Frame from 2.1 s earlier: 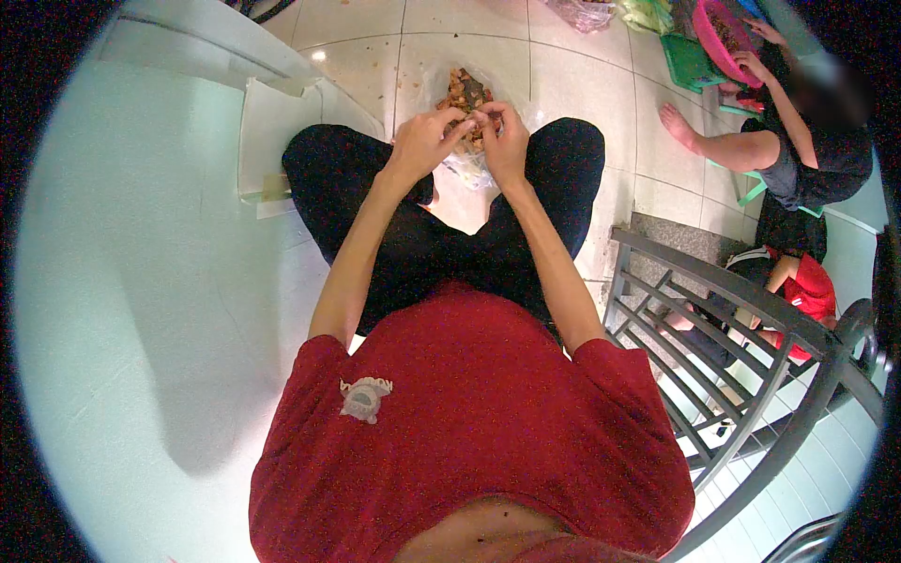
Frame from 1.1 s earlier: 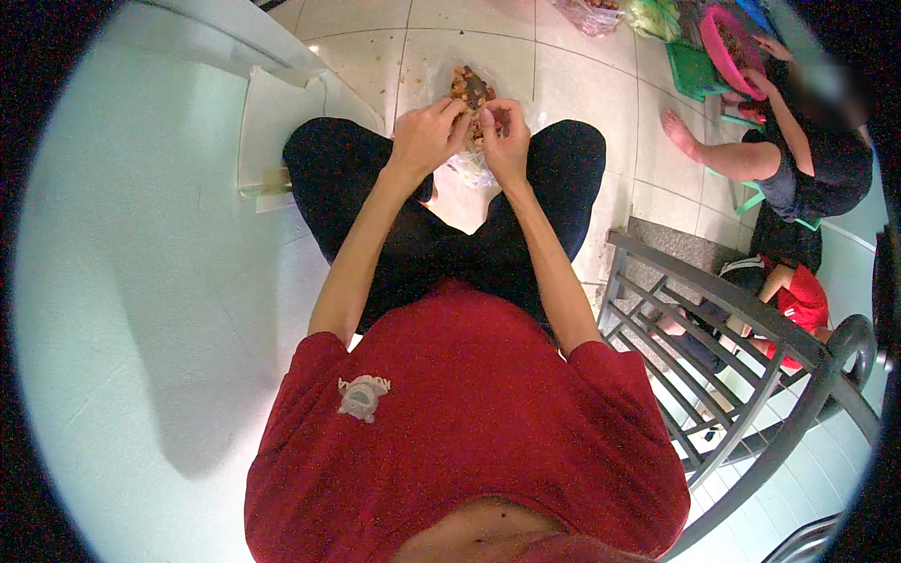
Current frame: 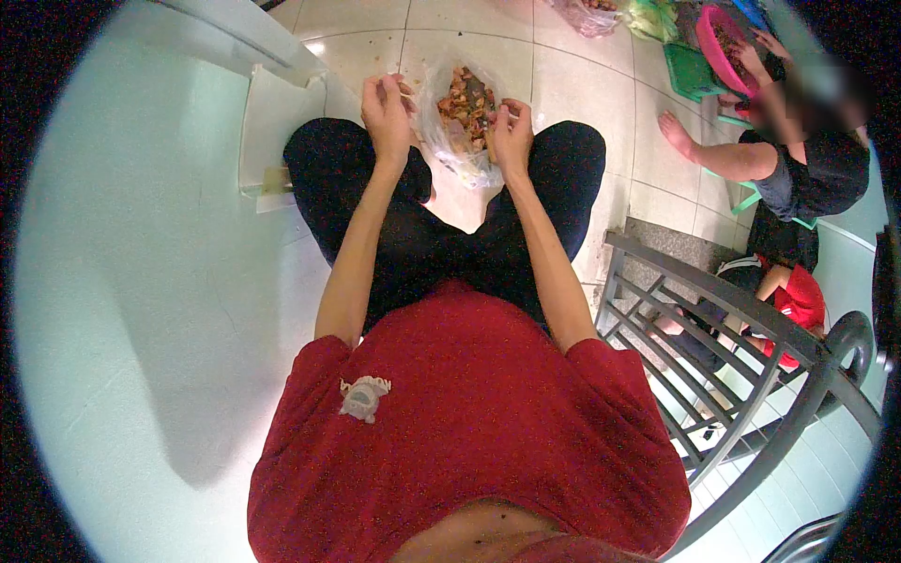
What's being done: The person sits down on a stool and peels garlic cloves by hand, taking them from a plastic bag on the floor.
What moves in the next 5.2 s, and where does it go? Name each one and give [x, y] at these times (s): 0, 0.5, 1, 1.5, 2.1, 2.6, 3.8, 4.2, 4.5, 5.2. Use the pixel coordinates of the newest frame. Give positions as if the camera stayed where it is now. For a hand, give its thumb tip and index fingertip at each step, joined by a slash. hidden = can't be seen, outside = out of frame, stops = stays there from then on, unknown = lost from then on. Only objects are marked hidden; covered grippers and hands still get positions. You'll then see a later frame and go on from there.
small garlic clove: [407, 97] [458, 117] hidden hidden hidden hidden hidden hidden hidden hidden
left hand: [395, 77]/[404, 79] [458, 114]/[455, 131] [442, 94]/[429, 96] [441, 107]/[420, 93] [472, 71]/[464, 48] [492, 90]/[491, 80] [509, 111]/[511, 101] [510, 112]/[512, 102] [509, 109]/[512, 100] [505, 111]/[504, 93]
right hand: [503, 106]/[504, 101] [461, 120]/[459, 116] outside [486, 126]/[502, 147] [492, 142]/[500, 140] [448, 113]/[455, 108] [447, 111]/[447, 105] [475, 110]/[477, 101] [473, 99]/[476, 95] [451, 105]/[460, 98]

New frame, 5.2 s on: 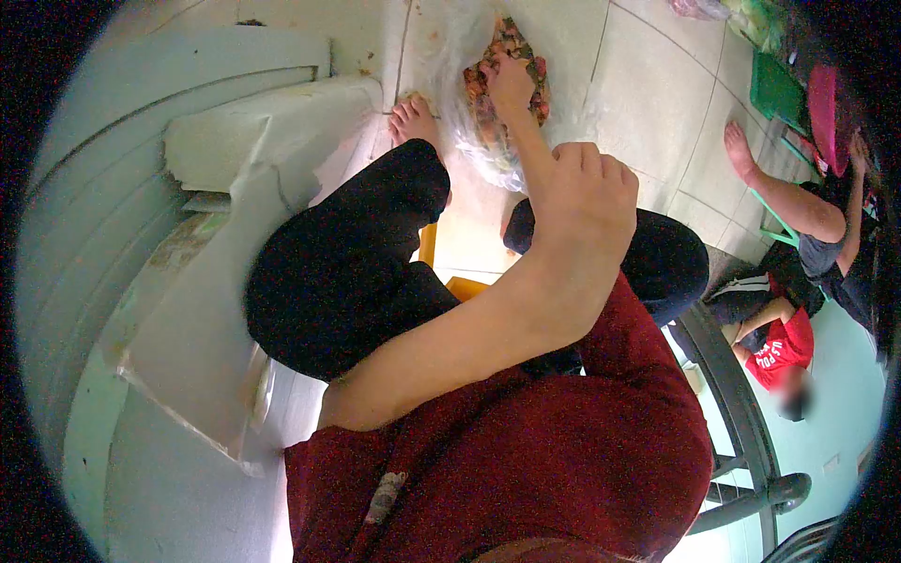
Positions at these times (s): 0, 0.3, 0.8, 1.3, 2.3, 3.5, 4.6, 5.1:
plump garlic clove: hidden hidden [648, 106] [712, 176] [754, 187] [806, 166] [773, 502] [751, 509]
left hand: [596, 201]/[604, 165] [606, 200]/[610, 172] [624, 177]/[649, 83] [704, 212]/[701, 173] [730, 222]/[729, 189] [595, 147]/[609, 111] [756, 513]/[787, 513] [724, 504]/[755, 502]
right hand: [486, 67]/[501, 60] [500, 66]/[511, 64] [667, 122]/[623, 98] [736, 189]/[716, 158] [765, 196]/[738, 169] [807, 192]/[789, 148] [761, 497]/[808, 488] [734, 506]/[752, 500]

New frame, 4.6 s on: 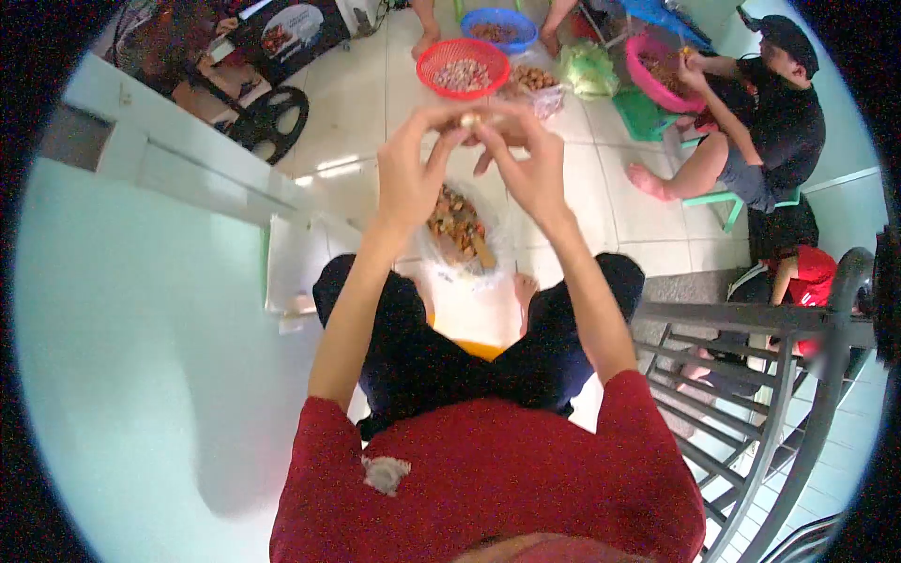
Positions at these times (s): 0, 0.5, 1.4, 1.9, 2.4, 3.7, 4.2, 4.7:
plump garlic clove: [469, 121] [446, 129] [410, 110] [366, 161] [413, 293] [416, 279] [443, 311] [469, 284]
left hand: [462, 128]/[458, 109] [445, 144]/[438, 128] [409, 118]/[413, 102] [373, 173]/[366, 156] [414, 304]/[408, 282] [425, 283]/[420, 269] [447, 323]/[438, 288] [475, 306]/[474, 280]
right hand: [475, 130]/[479, 102] [456, 141]/[465, 134] [442, 182]/[440, 178] [464, 202]/[462, 197] [554, 297]/[538, 289] [454, 288]/[454, 272] [454, 312]/[462, 310] [478, 295]/[474, 304]

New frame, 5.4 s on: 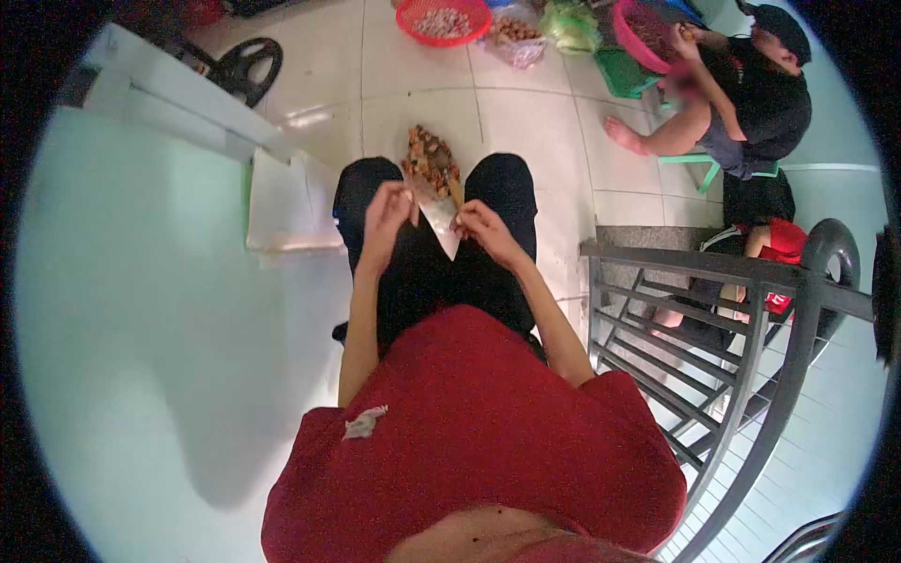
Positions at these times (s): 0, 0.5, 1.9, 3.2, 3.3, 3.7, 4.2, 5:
plump garlic clove: [407, 190] [373, 187] [377, 187] [404, 177] [407, 178] [418, 177] [417, 177] [404, 164]
left hand: [408, 196]/[412, 193] [372, 187]/[377, 185] [369, 184]/[384, 185] [403, 184]/[404, 161] [402, 181]/[400, 158] [418, 189]/[408, 171] [419, 188]/[414, 176] [399, 166]/[400, 151]
right hand: [463, 215]/[455, 215] [438, 202]/[429, 205] [451, 195]/[446, 195] [435, 199]/[439, 168] [430, 198]/[432, 163] [432, 185]/[435, 169] [441, 181]/[447, 165] [425, 170]/[430, 152]

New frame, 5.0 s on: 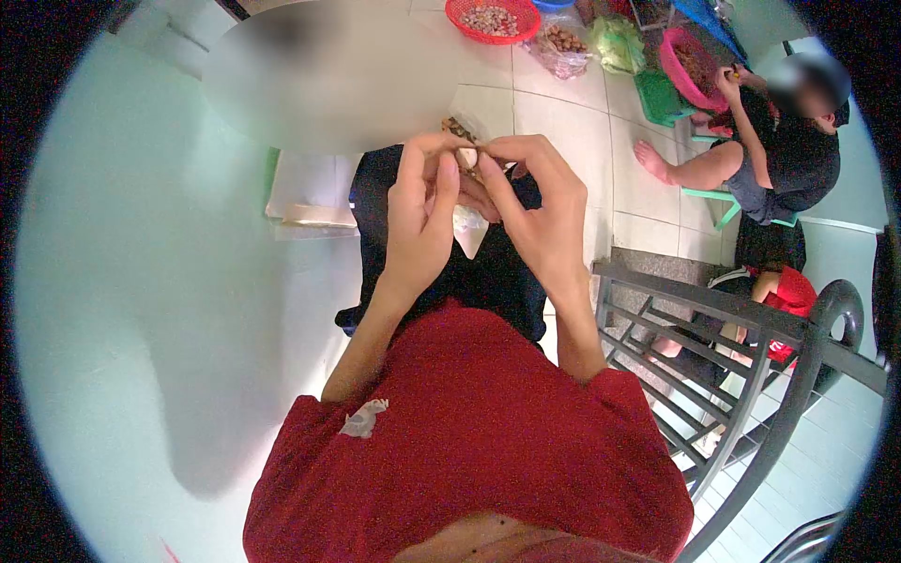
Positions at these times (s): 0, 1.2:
plump garlic clove: [466, 158] [405, 172]
left hand: [462, 159]/[463, 143] [405, 172]/[408, 165]
right hand: [486, 168]/[495, 151] [468, 170]/[474, 165]

